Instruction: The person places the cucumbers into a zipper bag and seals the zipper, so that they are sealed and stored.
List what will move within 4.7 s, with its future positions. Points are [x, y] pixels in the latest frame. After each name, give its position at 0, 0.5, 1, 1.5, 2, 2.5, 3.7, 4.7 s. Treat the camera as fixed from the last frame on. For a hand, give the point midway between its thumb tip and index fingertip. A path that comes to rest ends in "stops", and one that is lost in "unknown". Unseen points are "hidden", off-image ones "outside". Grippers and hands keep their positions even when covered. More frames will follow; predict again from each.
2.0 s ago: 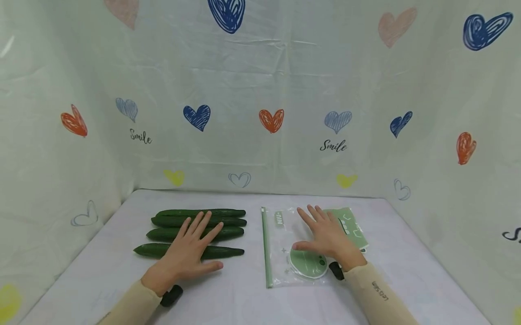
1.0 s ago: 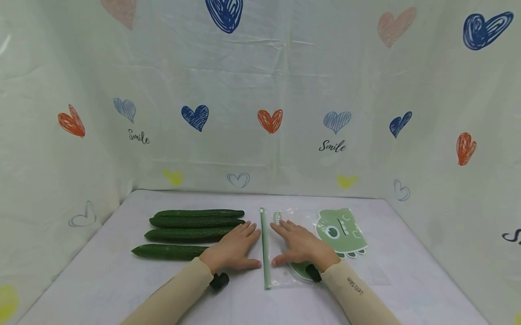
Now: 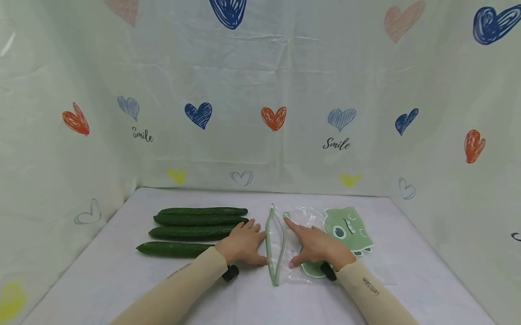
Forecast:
green cucumber: [190, 250] [190, 250] [190, 250] [190, 250] [190, 250] [190, 250] [190, 251] [208, 249]
right hand: [284, 243] [284, 246] [279, 245] [274, 241] [274, 239] [280, 230] [274, 235] [275, 232]

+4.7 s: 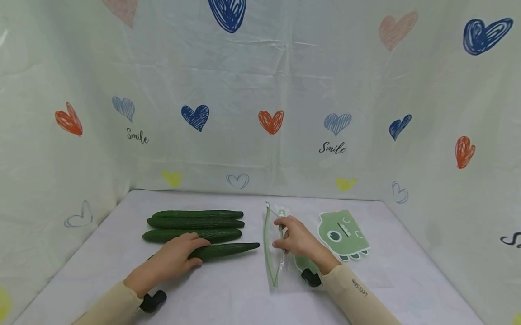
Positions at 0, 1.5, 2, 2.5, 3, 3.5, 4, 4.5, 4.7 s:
green cucumber: [204, 253] [240, 262] [249, 261] [302, 263] [305, 263] [306, 262] [311, 262] [316, 262] [317, 262]
left hand: [202, 257] [220, 265] [231, 262] [270, 263] [265, 264] [265, 263] [264, 265] [269, 262] [269, 264]

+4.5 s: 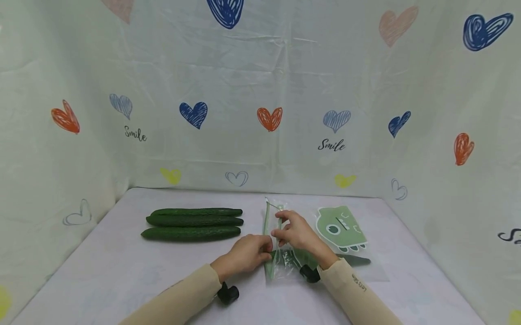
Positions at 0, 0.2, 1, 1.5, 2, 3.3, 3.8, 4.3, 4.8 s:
green cucumber: [191, 234] [191, 234] [191, 234] [191, 234] [191, 234] [203, 239] [232, 241] [255, 245] [254, 246]
left hand: [268, 260] [268, 261] [269, 260] [258, 257] [206, 235] [206, 242] [235, 245] [259, 249] [226, 248]

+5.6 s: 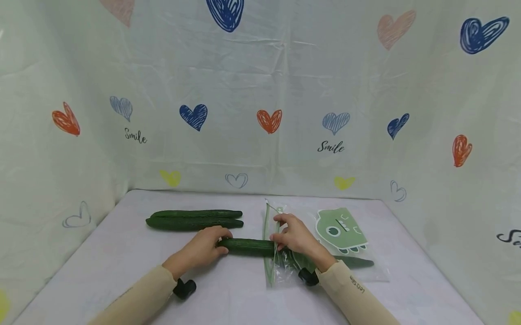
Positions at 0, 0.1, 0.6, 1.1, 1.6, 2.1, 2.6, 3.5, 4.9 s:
green cucumber: [256, 247] [266, 248] [298, 251] [299, 250] [309, 250] [313, 250] [318, 251] [322, 252] [323, 252]
left hand: [227, 247] [236, 248] [267, 252] [260, 254] [265, 253] [263, 253] [267, 250] [269, 249] [188, 226]

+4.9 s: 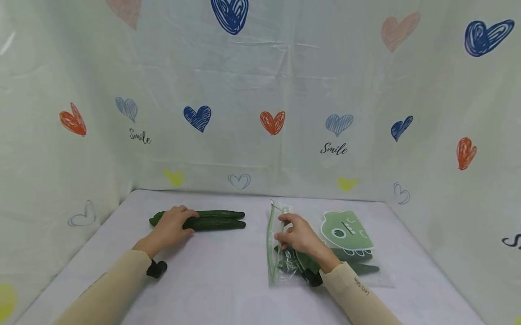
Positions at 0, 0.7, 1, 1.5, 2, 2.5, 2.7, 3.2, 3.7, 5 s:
green cucumber: [197, 224] [201, 225] [222, 233] [260, 236] [262, 236] [262, 236] [263, 236] [297, 237] [303, 239] [323, 239]
left hand: [191, 226] [196, 228] [217, 235] [256, 240] [247, 239] [230, 237] [233, 237] [267, 236] [269, 239] [286, 238]
right hand: [274, 229] [274, 230] [273, 229] [274, 229] [274, 229] [273, 229] [274, 229] [275, 227] [280, 226] [291, 228]

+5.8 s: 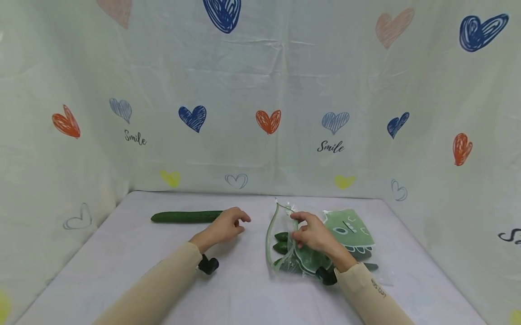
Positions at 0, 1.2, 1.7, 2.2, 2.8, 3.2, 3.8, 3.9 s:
green cucumber: [197, 217] [197, 217] [199, 218] [223, 227] [257, 226] [276, 226] [279, 228] [280, 228]
left hand: [244, 228] [191, 219] [193, 220] [217, 230] [253, 229] [272, 228] [267, 229] [259, 229]

